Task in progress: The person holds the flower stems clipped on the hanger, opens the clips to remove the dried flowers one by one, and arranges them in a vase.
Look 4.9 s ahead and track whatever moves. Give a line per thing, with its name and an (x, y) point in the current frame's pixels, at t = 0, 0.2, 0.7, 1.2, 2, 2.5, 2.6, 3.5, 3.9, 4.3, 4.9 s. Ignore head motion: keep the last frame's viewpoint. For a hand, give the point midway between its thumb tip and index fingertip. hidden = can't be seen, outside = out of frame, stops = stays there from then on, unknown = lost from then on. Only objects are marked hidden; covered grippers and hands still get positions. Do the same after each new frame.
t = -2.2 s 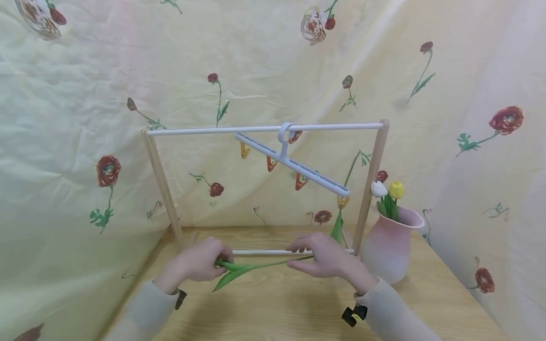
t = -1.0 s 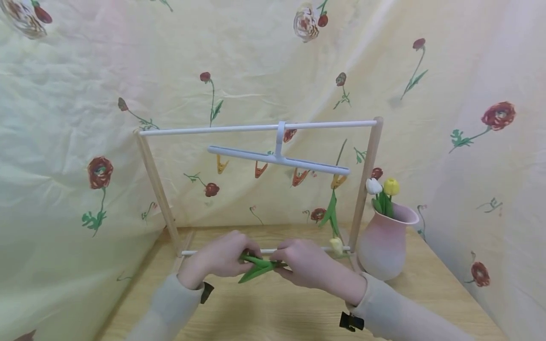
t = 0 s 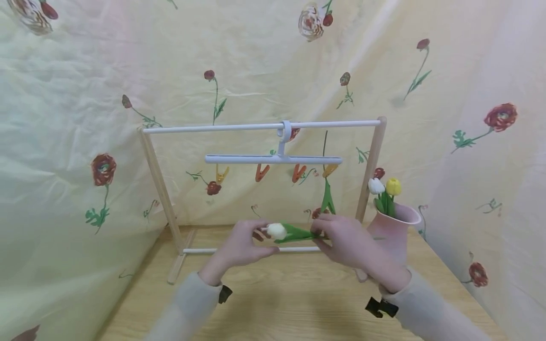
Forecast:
white tulip with green leaves: (305, 235) (318, 217) (388, 160) (419, 142) (413, 166) (409, 183) (407, 185) (399, 198) (394, 202) (392, 208) (392, 208)
pale yellow tulip with green leaves: (327, 192) (327, 192) (327, 192) (327, 192) (327, 192) (327, 192) (327, 205) (322, 212) (322, 214) (325, 215) (328, 218)
left hand: (288, 241) (293, 236) (307, 234) (316, 233) (327, 223) (340, 219) (342, 220) (345, 223) stops
right hand: (323, 239) (336, 224) (396, 164) (426, 141) (421, 166) (415, 185) (414, 189) (408, 206) (406, 207) (420, 189) (362, 196)

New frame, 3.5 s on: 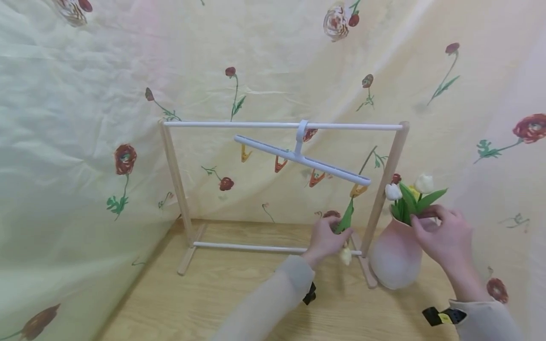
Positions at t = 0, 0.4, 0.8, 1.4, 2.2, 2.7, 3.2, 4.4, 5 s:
white tulip with green leaves: (418, 207) (413, 210) (411, 215) stops
pale yellow tulip with green leaves: (347, 215) (348, 218) (351, 219) (354, 222) (354, 225) (357, 227) (348, 230) (325, 264) (324, 258)
pale blue hanger with orange clips: (299, 158) (299, 158) (299, 158) (299, 158) (302, 160) (302, 160) (300, 161) (300, 158) (311, 160)
left hand: (359, 228) (359, 230) (358, 231) (359, 232) (362, 235) (363, 238) (354, 242) (317, 258) (315, 252)
right hand: (427, 215) (426, 216) (444, 198) (380, 202) (366, 192) (368, 192) (367, 193) (367, 194) (338, 237)

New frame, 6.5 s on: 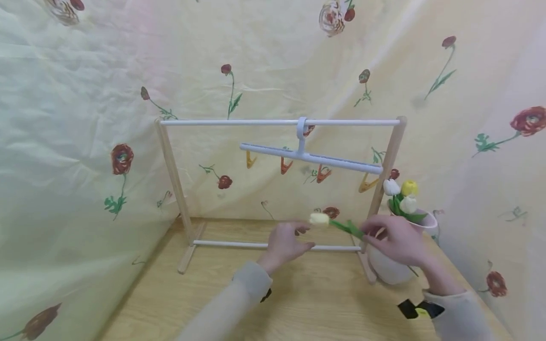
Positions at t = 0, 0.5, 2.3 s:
pale yellow tulip with green leaves: (353, 230) (457, 163) hidden
left hand: (321, 238) (344, 245) unknown
right hand: (370, 236) (465, 165) unknown

